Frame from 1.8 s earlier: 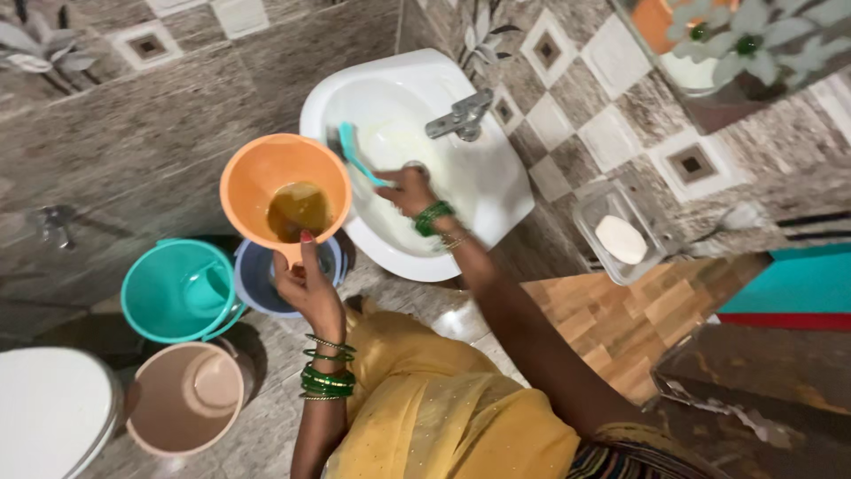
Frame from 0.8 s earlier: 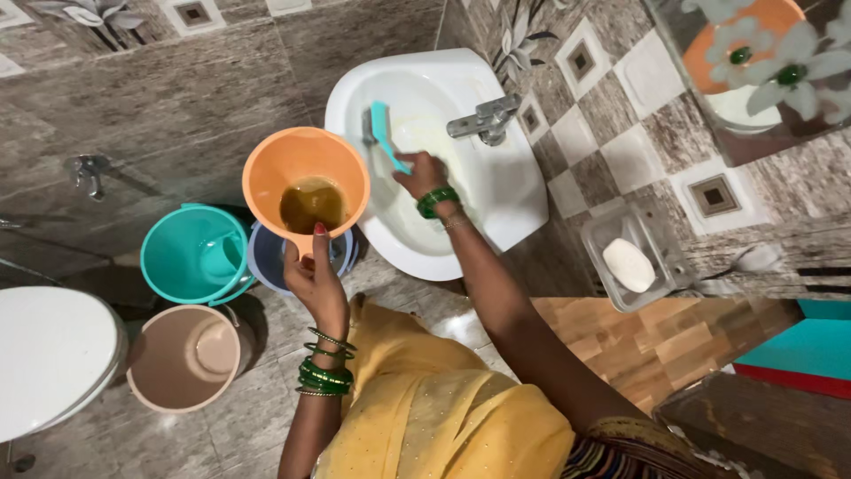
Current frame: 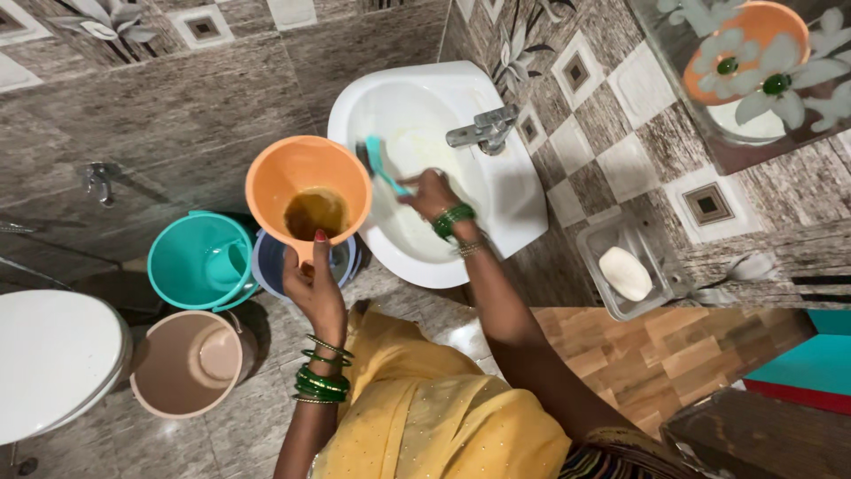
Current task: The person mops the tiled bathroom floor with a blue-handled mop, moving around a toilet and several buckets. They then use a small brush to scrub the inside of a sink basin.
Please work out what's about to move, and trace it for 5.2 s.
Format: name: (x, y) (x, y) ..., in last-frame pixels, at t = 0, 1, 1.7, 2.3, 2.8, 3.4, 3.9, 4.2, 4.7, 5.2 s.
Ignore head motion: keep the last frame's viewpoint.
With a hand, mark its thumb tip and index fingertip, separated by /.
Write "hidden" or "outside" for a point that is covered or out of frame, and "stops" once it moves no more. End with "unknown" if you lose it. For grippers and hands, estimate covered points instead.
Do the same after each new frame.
orange plastic mug: (308, 194) (318, 197) (313, 190) (310, 185) (311, 185) (317, 195) (326, 199) (337, 201) (329, 201) (338, 196)
small turquoise scrub brush: (380, 168) (415, 134) (446, 124) (420, 108) (433, 125) (433, 141) (430, 137) (450, 183) (448, 193) (433, 141)
left hand: (321, 236)/(318, 235) (320, 241)/(322, 241) (312, 236)/(312, 234) (307, 234)/(309, 229) (304, 231)/(305, 229) (308, 243)/(308, 241) (310, 247)/(312, 241) (318, 246)/(317, 246) (312, 244)/(312, 238) (320, 240)/(319, 242)
right hand: (402, 202)/(401, 183) (418, 167)/(422, 149) (444, 180)/(452, 156) (417, 158)/(424, 137) (449, 170)/(446, 151) (447, 180)/(444, 164) (450, 182)/(446, 165) (459, 214)/(462, 208) (464, 232)/(467, 212) (449, 190)/(448, 175)

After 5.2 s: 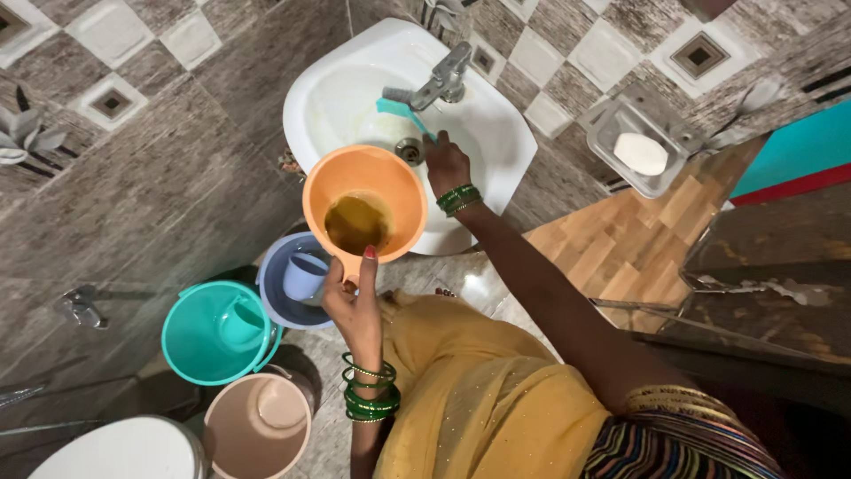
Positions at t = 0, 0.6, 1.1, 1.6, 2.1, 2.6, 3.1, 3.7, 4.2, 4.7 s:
orange plastic mug: (364, 206) (355, 210) (354, 216) (330, 229) (345, 247) (356, 250) (345, 250) (351, 203) (352, 152) (347, 158)
small turquoise scrub brush: (404, 113) (392, 114) (440, 214) (402, 172) (358, 151) (391, 186) (405, 195) (405, 189) (402, 187) (399, 182)
left hand: (370, 255)/(367, 258) (365, 259)/(360, 257) (367, 262)/(361, 259) (355, 274)/(352, 277) (370, 290)/(371, 292) (380, 290)/(380, 292) (375, 292)/(378, 301) (376, 250)/(363, 243) (359, 196)/(360, 199) (356, 200)/(358, 202)
right hand: (440, 153)/(433, 139) (421, 149)/(417, 142) (467, 226)/(466, 214) (430, 197)/(427, 195) (399, 177)/(392, 161) (433, 207)/(423, 193) (444, 206)/(433, 195) (429, 195)/(420, 185) (432, 194)/(422, 184) (425, 189)/(416, 182)

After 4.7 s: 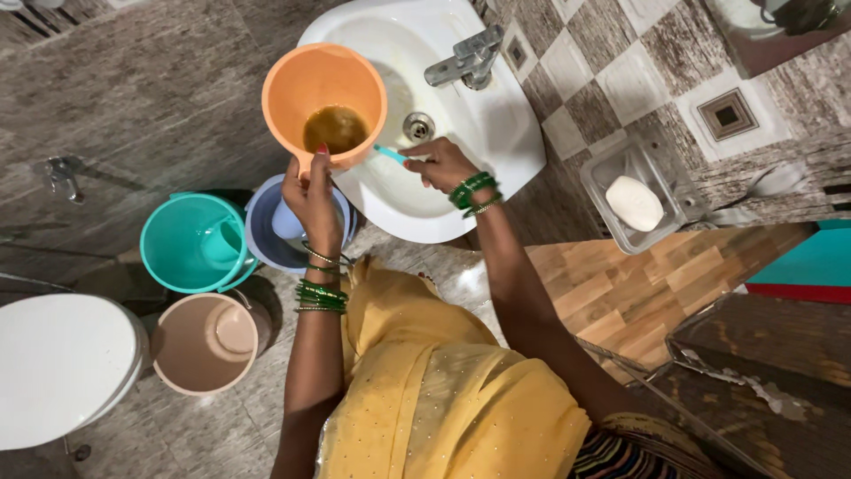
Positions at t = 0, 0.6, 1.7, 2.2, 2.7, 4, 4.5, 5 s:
orange plastic mug: (324, 106) (321, 104) (344, 103) (350, 108) (354, 110) (321, 118) stops
small turquoise scrub brush: (382, 150) (391, 123) (435, 164) (445, 141) (421, 159) (382, 64) (419, 87) (439, 114)
left hand: (321, 152)/(325, 156) (322, 152)/(326, 150) (338, 150)/(338, 146) (344, 157)/(344, 156) (344, 157)/(343, 155) (318, 167)/(321, 171) (320, 168)/(323, 178) (322, 168)/(324, 183)
right hand: (406, 166)/(401, 156) (406, 156)/(408, 143) (455, 190)/(449, 180) (451, 162)/(451, 167) (424, 168)/(431, 159) (402, 119)/(402, 102) (437, 123)/(436, 110) (452, 143)/(453, 135)

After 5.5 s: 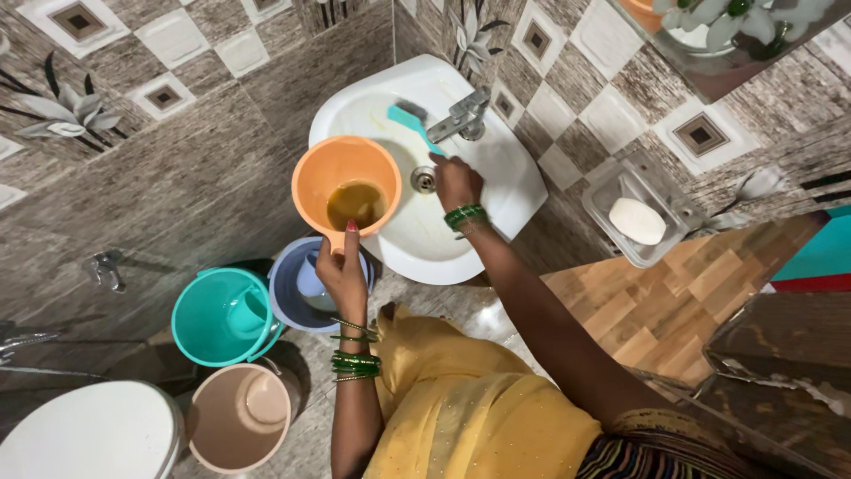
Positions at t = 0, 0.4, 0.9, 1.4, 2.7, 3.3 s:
small turquoise scrub brush: (416, 128) (396, 123) (400, 134) (412, 191) (401, 124) (411, 132)
left hand: (350, 228)/(353, 236) (349, 223)/(347, 220) (346, 224)/(346, 224) (343, 225)/(343, 226) stops
right hand: (441, 168)/(432, 156) (415, 158)/(412, 147) (420, 166)/(417, 152) (414, 205)/(404, 184) (423, 166)/(419, 142) (432, 173)/(429, 149)

